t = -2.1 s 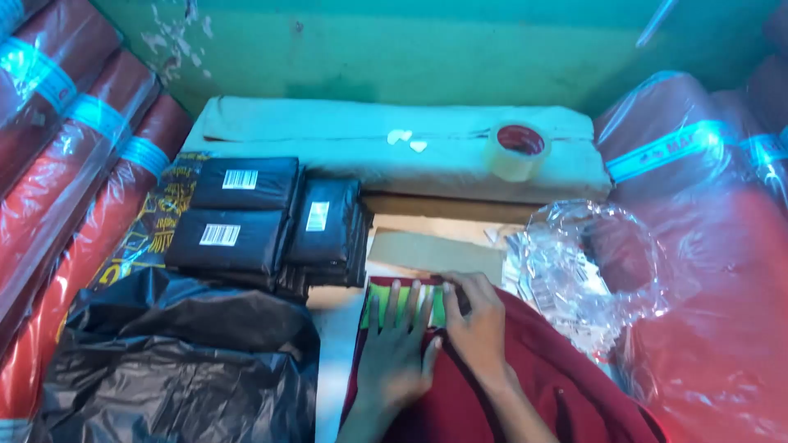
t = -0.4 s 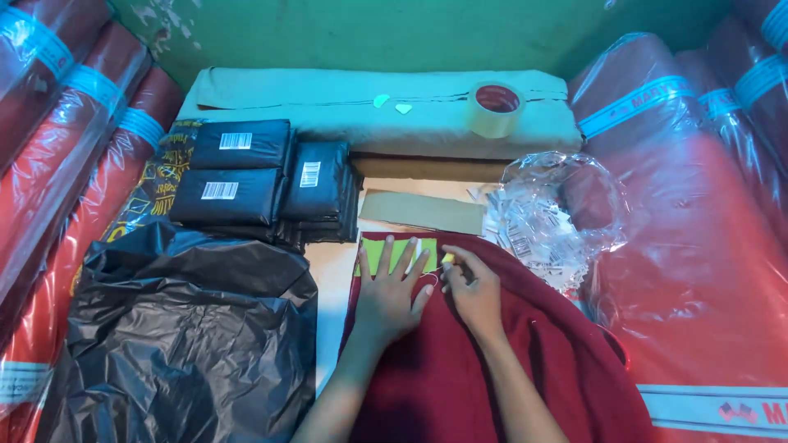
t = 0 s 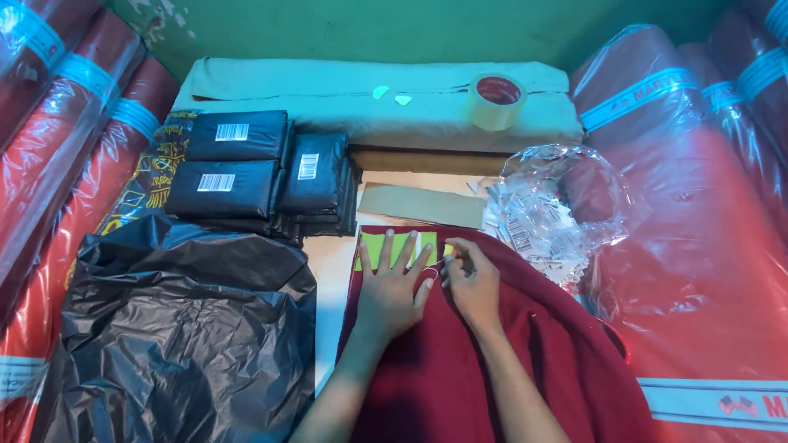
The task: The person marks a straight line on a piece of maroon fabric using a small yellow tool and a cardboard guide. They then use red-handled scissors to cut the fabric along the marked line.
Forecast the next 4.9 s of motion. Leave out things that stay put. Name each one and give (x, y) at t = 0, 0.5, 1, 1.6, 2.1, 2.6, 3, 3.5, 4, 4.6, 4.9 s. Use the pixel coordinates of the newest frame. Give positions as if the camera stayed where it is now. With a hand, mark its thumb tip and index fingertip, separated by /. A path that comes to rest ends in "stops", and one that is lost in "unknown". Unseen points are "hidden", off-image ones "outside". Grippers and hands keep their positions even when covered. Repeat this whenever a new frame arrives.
green fabric swatch with white stripes: (396, 250) (396, 251) (398, 250) (394, 248) (393, 247) (396, 248) (395, 246) (395, 247) (394, 248) (394, 260) (391, 293)
small yellow marking chalk: (448, 250) (449, 250) (449, 242) hidden hidden (443, 228) (444, 228) (444, 229) (445, 229) (455, 300) (457, 303)
left hand: (431, 279)/(430, 248) (428, 280)/(433, 248) (431, 282)/(435, 250) (432, 284)/(434, 250) (433, 281)/(435, 254) (430, 284)/(435, 245) (430, 282)/(435, 245) (430, 281)/(434, 249) (429, 284)/(433, 245) (438, 296)/(432, 254) (436, 332)/(431, 287)
right hand: (451, 259)/(446, 243) (461, 257)/(446, 240) (456, 247)/(447, 242) (442, 238)/(442, 224) (442, 247)/(439, 229) (451, 227)/(449, 222) (446, 233)/(444, 225) (446, 245)/(442, 229) (457, 229)/(451, 225) (467, 302)/(462, 299) (469, 303)/(463, 298)

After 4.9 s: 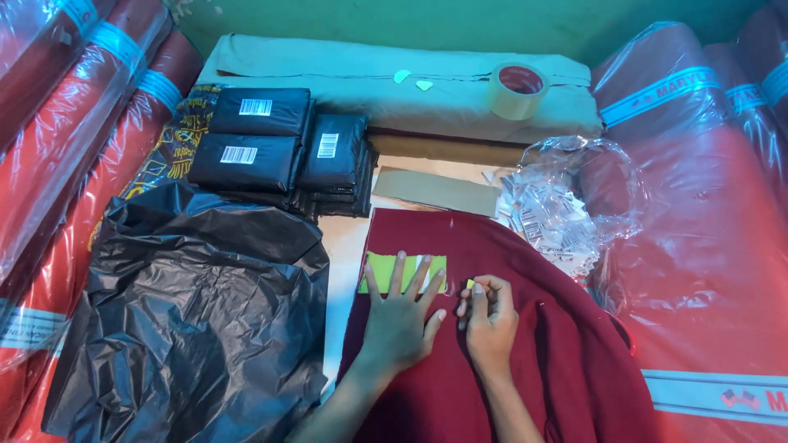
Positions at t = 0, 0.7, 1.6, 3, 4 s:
green fabric swatch with white stripes: (404, 273) (397, 342) (389, 388) (382, 427) (382, 428)
small yellow marking chalk: (470, 284) (472, 289) (467, 287) (437, 408) hidden
left hand: (446, 314)/(444, 270) (440, 389)/(440, 342) (436, 442)/(433, 387) outside/(436, 418) outside/(438, 419)
right hand: (480, 287)/(475, 283) (470, 292)/(470, 290) (472, 290)/(468, 286) (439, 419)/(440, 410) (438, 420)/(440, 412)

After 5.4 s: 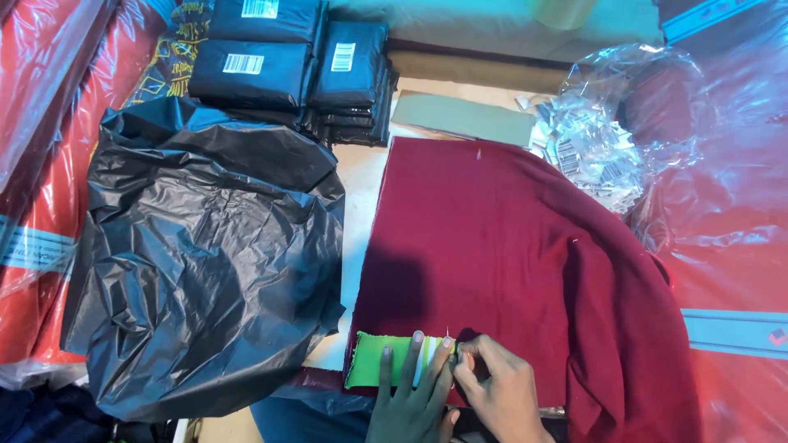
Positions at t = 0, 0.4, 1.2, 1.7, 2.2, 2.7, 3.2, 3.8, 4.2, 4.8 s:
green fabric swatch with white stripes: (399, 362) (400, 362) (400, 362) (397, 376) (411, 331) (420, 312) (427, 309) (434, 289) (440, 279) (475, 100)
small yellow marking chalk: (456, 349) (455, 350) (475, 342) (485, 348) (491, 337) (501, 338) (512, 305) (494, 275) stops
left hand: (463, 406)/(456, 351) (461, 403)/(456, 351) (438, 403)/(439, 358) (413, 374)/(417, 358) (412, 319)/(404, 287) (423, 297)/(416, 268) (422, 276)/(428, 289) (432, 280)/(430, 272) (444, 265)/(446, 257) (474, 105)/(469, 88)
right hand: (466, 358)/(467, 363) (462, 354)/(464, 360) (486, 344)/(476, 350) (496, 353)/(484, 355) (506, 349)/(495, 345) (498, 347)/(512, 357) (510, 303)/(503, 300) (499, 280)/(485, 266) (498, 281)/(488, 268) (501, 282)/(491, 270)

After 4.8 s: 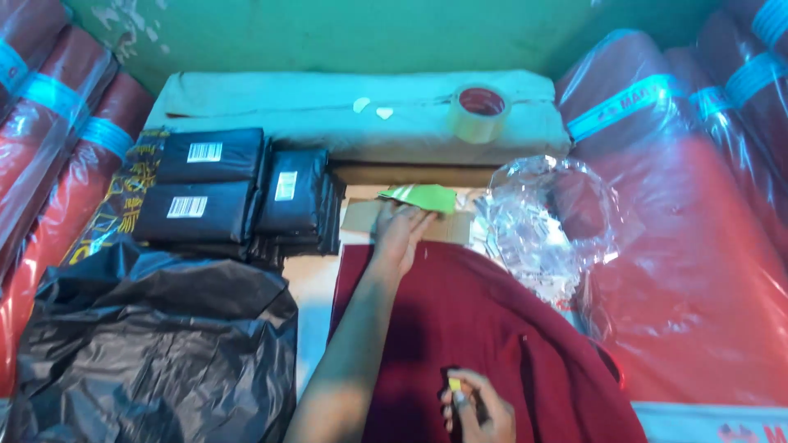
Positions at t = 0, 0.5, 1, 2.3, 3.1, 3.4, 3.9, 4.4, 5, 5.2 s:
green fabric swatch with white stripes: (421, 197) (438, 206) stops
small yellow marking chalk: (454, 384) (455, 395) (454, 389) (449, 380) (448, 379) (448, 379) (448, 379) (448, 379) (454, 376) (466, 367)
brown cardboard strip: (412, 224) (410, 225) (413, 201) (365, 386) (383, 407) (387, 402) (394, 406) (394, 387) (393, 386) (384, 395)
left hand: (417, 208)/(411, 192) (394, 242)/(405, 204) (412, 227)/(410, 170) (352, 335)/(353, 319) (366, 387)/(371, 364) (387, 401)/(378, 360) (381, 410)/(391, 379) (395, 398)/(393, 362) outside/(434, 415) (400, 431)/(414, 406)
right hand: (463, 387)/(453, 372) (455, 407)/(450, 382) (457, 394)/(450, 379) (458, 393)/(445, 388) (458, 392)/(444, 388) (457, 391)/(443, 389) (458, 391)/(444, 390) (457, 392)/(443, 391) (463, 388)/(450, 384) (473, 382)/(467, 377)

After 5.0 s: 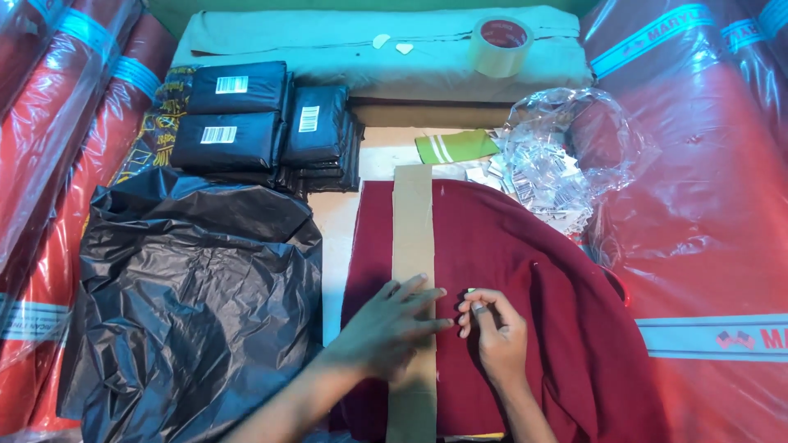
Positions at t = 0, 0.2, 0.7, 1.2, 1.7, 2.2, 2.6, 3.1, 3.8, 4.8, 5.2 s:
small yellow marking chalk: (470, 292) (482, 286) (495, 281) (491, 284) (491, 289) (453, 198) (447, 184) (447, 188) (449, 201) (445, 235) (445, 257)
brown cardboard strip: (414, 300) (406, 307) (469, 324) (410, 316) (418, 314) (419, 302) stops
left hand: (409, 357)/(452, 322) (420, 338)/(434, 314) (449, 335)/(422, 321) (405, 282)/(383, 282) (431, 226)/(426, 192) (437, 211)/(437, 185) stops
right hand: (479, 302)/(467, 299) (488, 299)/(482, 294) (501, 290)/(504, 283) (497, 297)/(493, 291) (495, 297)/(490, 280) (459, 204)/(456, 186) (448, 191)/(450, 186) (451, 190)/(451, 185) (457, 206)/(453, 206) (447, 243)/(449, 240) (443, 216)/(449, 212)

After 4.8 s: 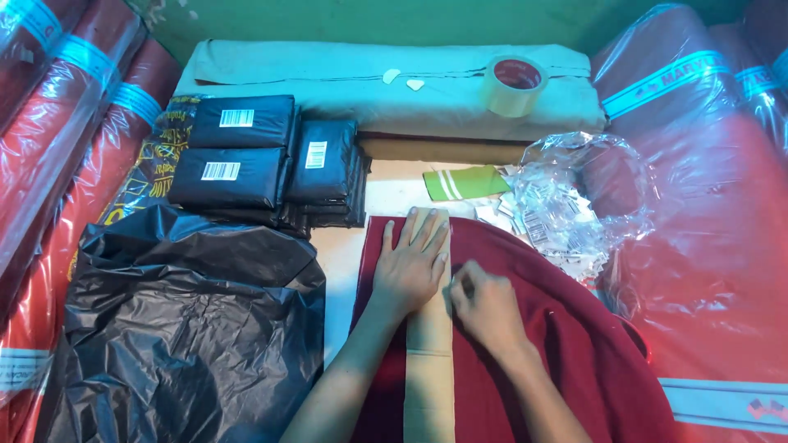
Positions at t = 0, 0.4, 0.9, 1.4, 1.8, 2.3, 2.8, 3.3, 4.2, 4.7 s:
small yellow marking chalk: (454, 278) (454, 302) (454, 335) (462, 335) (461, 336) (457, 334) (466, 330) (465, 332) (453, 327) (455, 328)
left hand: (445, 254)/(447, 226) (443, 256)/(448, 227) (446, 256)/(448, 223) (444, 254)/(448, 220) (445, 342)/(444, 298) (441, 343)/(446, 302) (446, 345)/(446, 307) stops
right hand: (456, 286)/(459, 283) (451, 256)/(457, 251) (452, 354)/(462, 362) (469, 343)/(466, 338) (468, 343)/(467, 340) (467, 342)/(464, 337) (474, 337)/(472, 333) (471, 338)/(470, 334) (460, 342)/(460, 340) (460, 337)/(456, 337)

